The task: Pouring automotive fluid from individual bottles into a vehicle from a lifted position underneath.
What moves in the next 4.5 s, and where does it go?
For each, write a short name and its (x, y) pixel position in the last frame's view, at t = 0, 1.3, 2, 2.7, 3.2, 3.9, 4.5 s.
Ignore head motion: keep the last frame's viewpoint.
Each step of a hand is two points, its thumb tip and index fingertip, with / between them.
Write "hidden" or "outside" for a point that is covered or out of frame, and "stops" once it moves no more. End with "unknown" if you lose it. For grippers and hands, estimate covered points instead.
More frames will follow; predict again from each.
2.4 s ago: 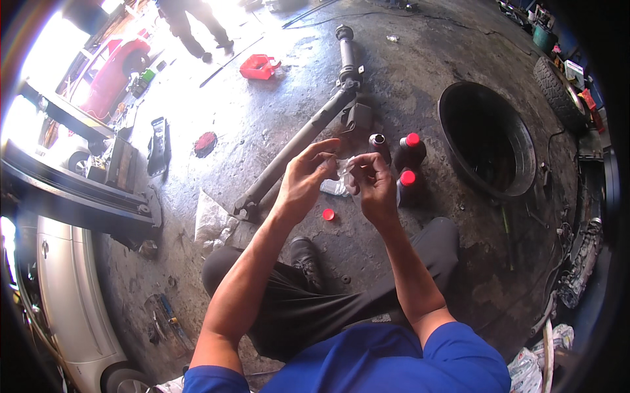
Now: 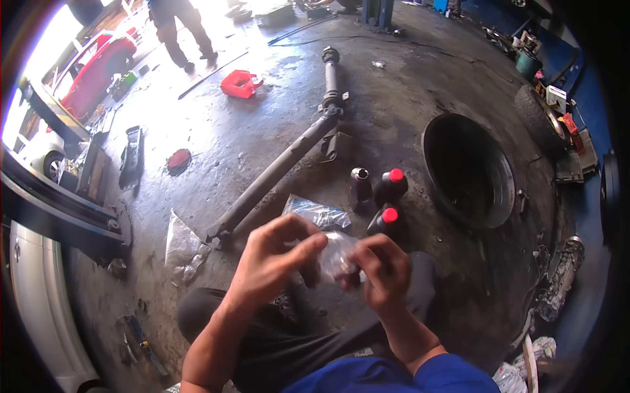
clear plastic bag: (337, 255) (283, 186) (306, 187) (303, 207) (314, 233) (312, 239) (308, 239)
black oil bottle: (361, 186) (336, 205) (317, 253) (289, 275) (259, 280) (247, 279) (233, 273)
left hand: (324, 241)/(320, 240) (269, 161)/(265, 163) (289, 194)/(287, 190) (292, 197)/(283, 193) (299, 227)/(298, 224) (277, 244)/(276, 238) (229, 262)/(228, 253)
right hand: (364, 251)/(357, 254) (344, 206)/(353, 164) (319, 245)/(315, 197) (312, 234)/(300, 226) (306, 247)/(285, 243) (304, 252)/(282, 246) (299, 249)/(278, 242)

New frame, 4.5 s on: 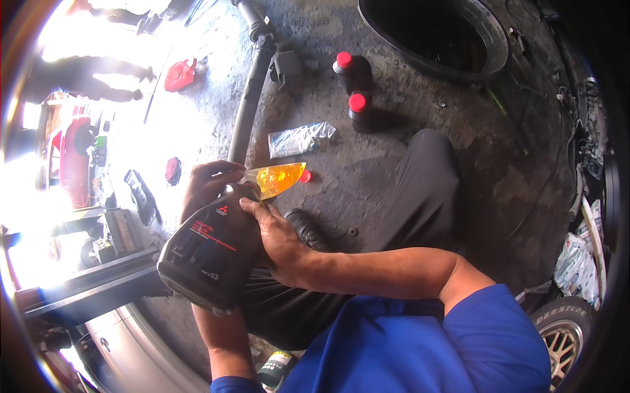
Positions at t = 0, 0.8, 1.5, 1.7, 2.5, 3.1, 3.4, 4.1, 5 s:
clear plastic bag: (276, 180) (276, 187) (273, 185) (264, 181) (233, 153) (194, 168) (180, 189) (181, 183) (189, 178)
black oil bottle: (211, 251) (201, 254) (198, 254) (198, 246) (341, 84) (329, 150) (327, 156) stops
red bottle cap: (305, 176) (305, 176) (305, 176) (305, 176) (305, 176) (305, 176) (305, 176) (302, 137) (325, 145)
left hand: (211, 241)/(210, 232) (172, 295)/(169, 286) (142, 314)/(137, 305) (153, 263)/(151, 254) (183, 161)/(181, 156) (160, 173)/(154, 169) (145, 193)/(144, 184) (146, 186)/(148, 176) (151, 177)/(152, 164)
right hand: (246, 201)/(242, 200) (241, 208)/(243, 205) (239, 206)/(239, 202) (227, 201)/(226, 198) (324, 115)/(339, 73) (343, 158)/(340, 127) (322, 194)/(321, 180) (299, 153)/(297, 136) (332, 151)/(317, 137)

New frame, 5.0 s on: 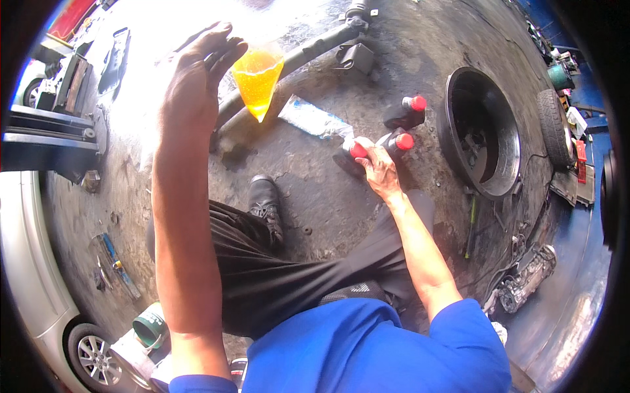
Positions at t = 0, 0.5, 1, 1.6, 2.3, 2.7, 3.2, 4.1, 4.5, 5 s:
clear plastic bag: (257, 79) (263, 74) (288, 58) (225, 73) (250, 69) (237, 76) (250, 64) (243, 80) (285, 70) (356, 50)
red bottle cap: (358, 149) (363, 149) (368, 149) hidden hidden hidden hidden (334, 148) (308, 149) (310, 147)
left hand: (219, 37)/(228, 25) (229, 33)/(235, 26) (268, 9)/(274, 6) (208, 57)/(208, 36) (201, 44)/(203, 35) (204, 43)/(201, 28) (222, 42)/(219, 28) (218, 49)/(211, 35) (255, 24)/(259, 21) (340, 27)/(337, 32)
right hand: (359, 159)/(360, 139) (361, 160)/(363, 139) (365, 149)/(368, 136) (341, 157)/(349, 148) (337, 153)/(348, 141) (329, 147)/(339, 134) (341, 138)/(343, 142) (330, 159)/(339, 136) (307, 142)/(322, 120) (386, 45)/(385, 48)

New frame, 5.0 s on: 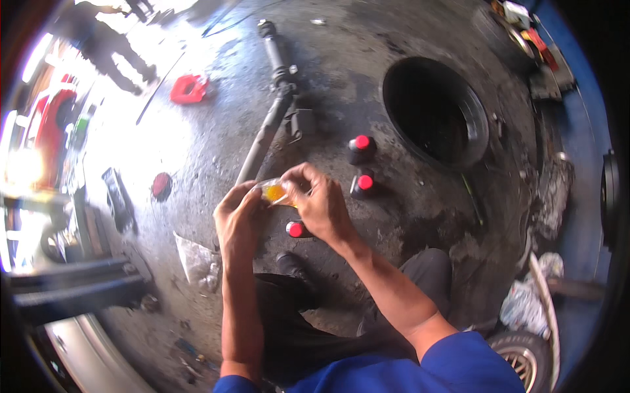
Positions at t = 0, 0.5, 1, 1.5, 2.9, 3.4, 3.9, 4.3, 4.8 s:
clear plastic bag: (276, 193) (475, 234) (558, 320) hidden hidden hidden hidden hidden hidden
left hand: (259, 186)/(260, 181) (400, 247)/(384, 206) (539, 343)/(543, 329) unknown
right hand: (289, 179)/(291, 177) (481, 257)/(487, 252) (561, 343)/(572, 330) unknown

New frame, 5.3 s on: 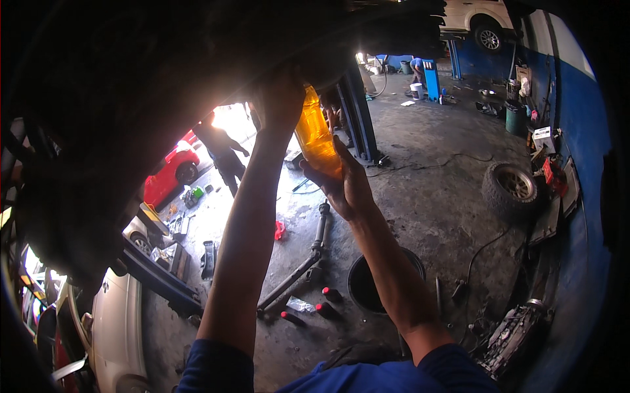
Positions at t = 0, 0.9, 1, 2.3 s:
clear plastic bag: (317, 133) (320, 135) (321, 130) (297, 111)
left hand: (297, 68)/(288, 59) (298, 72)/(293, 67) (298, 70)/(292, 66) (276, 72)/(270, 61)
right hand: (340, 137)/(321, 132) (345, 140)/(325, 133) (343, 138)/(323, 131) (320, 117)/(297, 121)

